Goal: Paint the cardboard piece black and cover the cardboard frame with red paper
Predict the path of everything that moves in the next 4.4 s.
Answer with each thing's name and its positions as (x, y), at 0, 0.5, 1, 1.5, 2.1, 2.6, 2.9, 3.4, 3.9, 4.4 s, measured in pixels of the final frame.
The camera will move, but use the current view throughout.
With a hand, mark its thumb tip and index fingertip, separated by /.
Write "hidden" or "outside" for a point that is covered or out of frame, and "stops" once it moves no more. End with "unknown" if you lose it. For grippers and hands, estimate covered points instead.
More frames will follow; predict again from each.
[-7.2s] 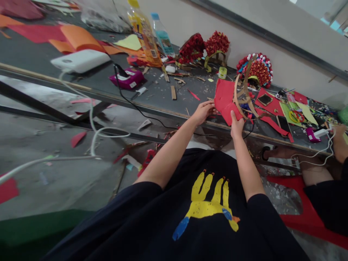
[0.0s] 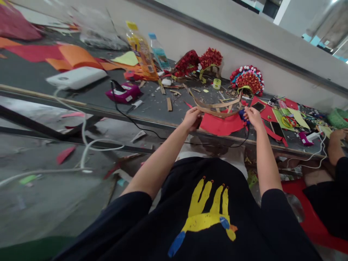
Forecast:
cardboard frame with red paper: (220, 116) (220, 120) (198, 101) (202, 99) (202, 99) (202, 100) (202, 100) (202, 100) (201, 101) (202, 104)
blue hot glue gun: (244, 116) (243, 113) (258, 110) (223, 123) (221, 123) (220, 124) (222, 122) (225, 121) (234, 116) (235, 125)
left hand: (204, 111)/(202, 110) (207, 110)/(204, 111) (189, 103)/(183, 104) (197, 110)/(192, 109) (197, 109)/(193, 108) (196, 109)/(192, 108) (196, 108)/(192, 108) (197, 107)/(192, 108) (190, 102)/(186, 105) (188, 102)/(186, 104)
right hand: (241, 110)/(242, 114) (241, 120)/(244, 116) (251, 111)/(250, 116) (219, 130)/(220, 131) (219, 130)/(221, 132) (218, 129)/(222, 133) (220, 129)/(223, 132) (223, 127)/(225, 130) (231, 121)/(232, 123) (234, 129)/(234, 134)

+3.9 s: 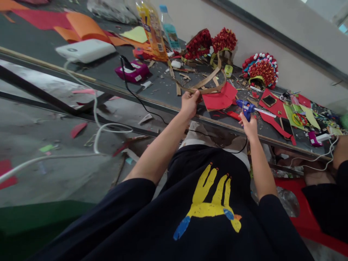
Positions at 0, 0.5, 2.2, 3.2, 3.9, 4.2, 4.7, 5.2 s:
blue hot glue gun: (246, 108) (246, 118) hidden (261, 110) stops
thin wooden stick: hidden hidden hidden hidden (245, 98) (252, 87) (222, 109) (221, 110)
right hand: (240, 113)/(240, 115) (243, 122)/(241, 127) unknown

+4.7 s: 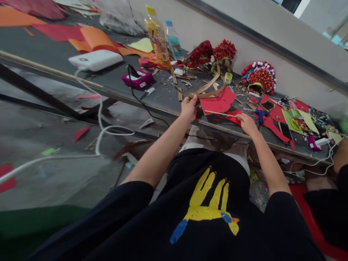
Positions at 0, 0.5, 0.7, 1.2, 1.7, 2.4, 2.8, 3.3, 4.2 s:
thin wooden stick: (222, 114) (221, 115) (221, 115) (222, 116) (225, 120) (218, 125) (227, 121) (232, 120) (235, 122)
right hand: (239, 118)/(234, 118) (239, 117)/(234, 117) (240, 117)/(235, 116) (240, 119)/(235, 118) (235, 136)/(232, 131) (231, 140)/(228, 135) (234, 138)/(232, 133) (236, 138)/(235, 133) (239, 139)/(238, 134)

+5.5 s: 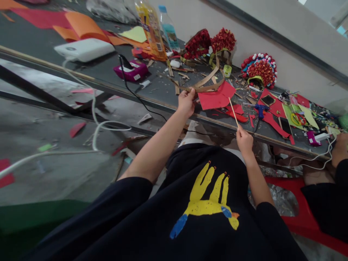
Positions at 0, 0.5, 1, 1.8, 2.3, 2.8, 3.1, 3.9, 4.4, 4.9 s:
cardboard frame with red paper: (210, 87) (211, 88) (211, 89) (211, 88) (214, 89) (215, 36) (216, 88) (213, 90) (214, 87) (214, 87)
thin wooden stick: (234, 112) (226, 117) (233, 116) (210, 124) (217, 127) (223, 133) (220, 138) (222, 138) stops
left hand: (195, 87)/(192, 89) (195, 87)/(192, 89) (196, 87)/(192, 89) (195, 87)/(191, 90) (197, 88)/(194, 90) (200, 62)/(200, 59) (211, 102)/(212, 101) (197, 100)/(197, 96) (203, 87)/(201, 82) (203, 90)/(201, 84)
right hand: (238, 131)/(237, 126) (235, 135)/(234, 129) (237, 134)/(236, 129) (220, 140)/(218, 134) (226, 143)/(223, 138) (230, 149)/(228, 143) (227, 152)/(223, 147) (229, 152)/(225, 148) stops

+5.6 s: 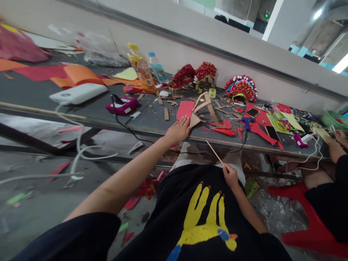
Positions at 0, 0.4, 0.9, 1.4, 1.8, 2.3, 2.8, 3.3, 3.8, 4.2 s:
cardboard frame with red paper: (196, 110) (196, 110) (196, 110) (196, 110) (196, 110) (196, 110) (196, 110) (196, 110) (213, 113) (216, 111)
thin wooden stick: (215, 153) (217, 155) (209, 149) (208, 144) (216, 154) (217, 154) (217, 153) (232, 142) (244, 110) (244, 119)
long red paper scrap: (262, 133) (262, 133) (266, 136) (278, 124) (195, 135) (194, 133) (190, 132) (198, 133) (223, 131) (218, 130)
left hand: (190, 127)/(189, 119) (228, 131)/(228, 130) (263, 141)/(259, 139) (268, 125)/(271, 119) (188, 134)/(195, 134) (191, 132)/(196, 128) (188, 125)/(195, 122) (191, 126)/(199, 122) (227, 137)/(225, 131) (211, 129)/(212, 128)
right hand: (224, 166)/(220, 164) (224, 166)/(221, 164) (223, 170)/(221, 175) (224, 168)/(220, 168) (224, 167)/(220, 166) (225, 166)/(222, 165) (225, 167)/(221, 165) (237, 161)/(234, 158) (236, 119)/(237, 116) (220, 133)/(220, 130)

